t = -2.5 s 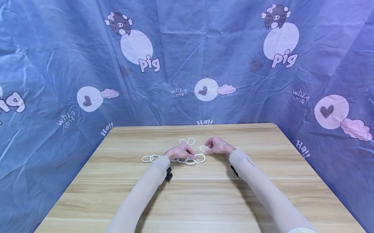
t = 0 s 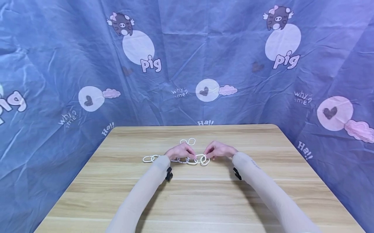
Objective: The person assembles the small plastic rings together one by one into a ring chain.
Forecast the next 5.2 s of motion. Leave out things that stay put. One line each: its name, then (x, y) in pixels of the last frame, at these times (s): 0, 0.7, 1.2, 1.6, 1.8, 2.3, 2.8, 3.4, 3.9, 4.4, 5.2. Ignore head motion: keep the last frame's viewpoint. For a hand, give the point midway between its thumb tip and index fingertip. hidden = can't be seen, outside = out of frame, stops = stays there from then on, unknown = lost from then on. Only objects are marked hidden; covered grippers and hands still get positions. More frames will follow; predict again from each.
white plastic ring: (192, 141) (192, 141) (192, 141) (192, 141) (192, 141) (192, 141) (192, 141) (196, 146) (199, 148) (201, 151) (203, 152)
left hand: (200, 159) (204, 159) (210, 159) (209, 160) (207, 160) (204, 161) stops
right hand: (209, 159) (214, 156) (215, 156) (214, 156) (214, 156) (210, 152) (201, 149) (203, 150) (203, 150) (206, 154) (208, 154)

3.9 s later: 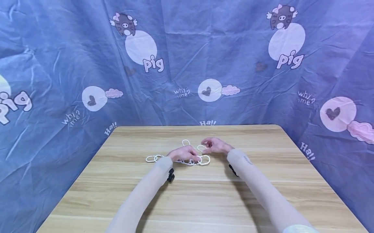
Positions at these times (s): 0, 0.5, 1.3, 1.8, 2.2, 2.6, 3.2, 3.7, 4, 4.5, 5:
white plastic ring: (202, 148) (203, 151) (205, 152) (206, 151) (204, 152) (205, 153) (206, 155) (214, 155) (215, 156) (215, 156) (210, 155)
left hand: (203, 162) (203, 162) (204, 162) (204, 162) (204, 162) (204, 162) (204, 161) (202, 164) (195, 166) (182, 164) (158, 162)
right hand: (205, 150) (208, 154) (210, 154) (210, 151) (207, 153) (207, 155) (210, 157) (218, 156) (219, 156) (219, 157) (215, 156)

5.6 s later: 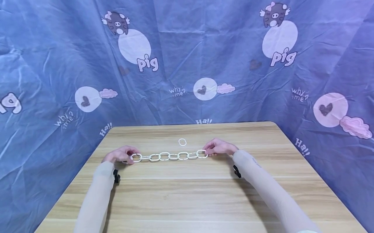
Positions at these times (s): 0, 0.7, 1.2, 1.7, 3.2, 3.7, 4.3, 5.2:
white plastic ring: (182, 142) (182, 142) (182, 142) (182, 142) (201, 146) (205, 149) (208, 149) (209, 149)
left hand: (138, 161) (150, 151) (169, 150) (188, 156) (199, 158) (201, 160) (201, 160) (199, 156)
right hand: (208, 155) (208, 154) (206, 155) (197, 150) (207, 152) (212, 155) (212, 151) (214, 151)

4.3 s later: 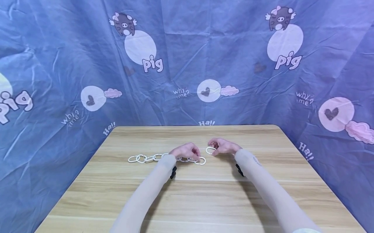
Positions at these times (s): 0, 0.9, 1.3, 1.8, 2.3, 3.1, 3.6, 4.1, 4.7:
white plastic ring: (200, 161) (200, 158) (200, 156) (200, 155) (201, 154) (200, 153) (200, 152) (201, 153) (203, 156)
white plastic ring: (210, 150) (212, 150) (210, 148) (212, 154) (209, 157) (207, 158) (206, 156) (204, 157) (212, 155)
right hand: (215, 153) (216, 152) (216, 153) (215, 153) (213, 155) (211, 157) (211, 157) (207, 157) (217, 154)

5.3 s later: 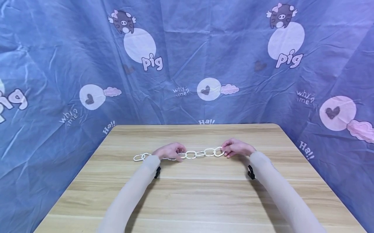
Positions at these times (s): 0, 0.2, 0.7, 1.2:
white plastic ring chain: (179, 155) (181, 155) (187, 150) (189, 146)
white plastic ring: (200, 154) (203, 154) (210, 149) (211, 145)
white plastic ring: (210, 152) (212, 151) (218, 147) (220, 143)
white plastic ring: (219, 151) (221, 151) (227, 146) (229, 143)
left hand: (187, 159) (180, 158) (165, 152) (158, 146)
right hand: (226, 152) (228, 151) (235, 147) (237, 144)

